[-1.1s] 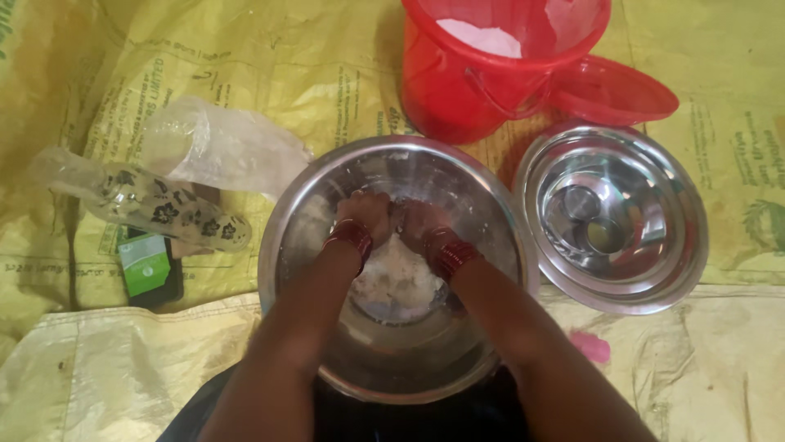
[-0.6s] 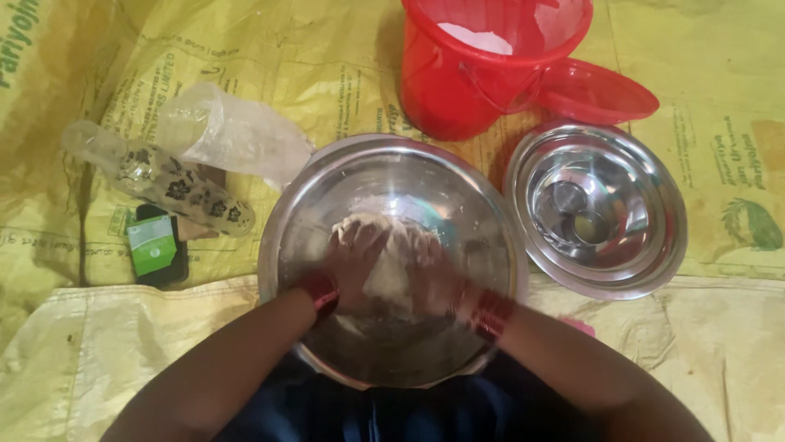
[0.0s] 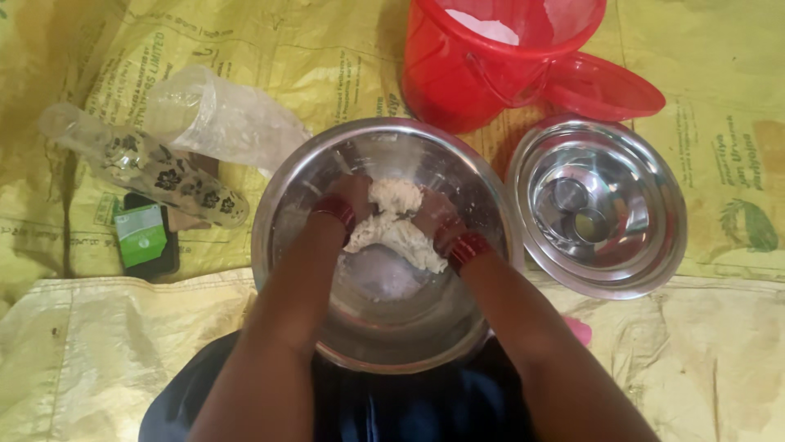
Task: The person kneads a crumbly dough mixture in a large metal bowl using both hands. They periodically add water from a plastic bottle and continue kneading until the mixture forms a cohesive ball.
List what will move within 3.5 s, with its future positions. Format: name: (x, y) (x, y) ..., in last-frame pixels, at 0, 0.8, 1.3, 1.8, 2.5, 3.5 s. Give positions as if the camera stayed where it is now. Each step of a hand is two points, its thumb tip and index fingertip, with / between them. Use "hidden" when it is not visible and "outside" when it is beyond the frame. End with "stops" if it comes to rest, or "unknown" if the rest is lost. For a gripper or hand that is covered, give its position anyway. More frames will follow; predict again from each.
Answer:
pale lump of dough: (394, 226) (382, 276) (384, 274) (381, 266) (400, 220) (387, 264)
left hand: (373, 206)/(369, 189) (362, 324)/(364, 275) (367, 306)/(383, 227) (365, 268)/(359, 225) (375, 246)/(367, 197) (374, 309)/(381, 233)
right hand: (399, 212)/(403, 194) (407, 300)/(401, 296) (395, 310)/(385, 261) (386, 275)/(391, 231) (403, 240)/(423, 191) (401, 299)/(394, 242)

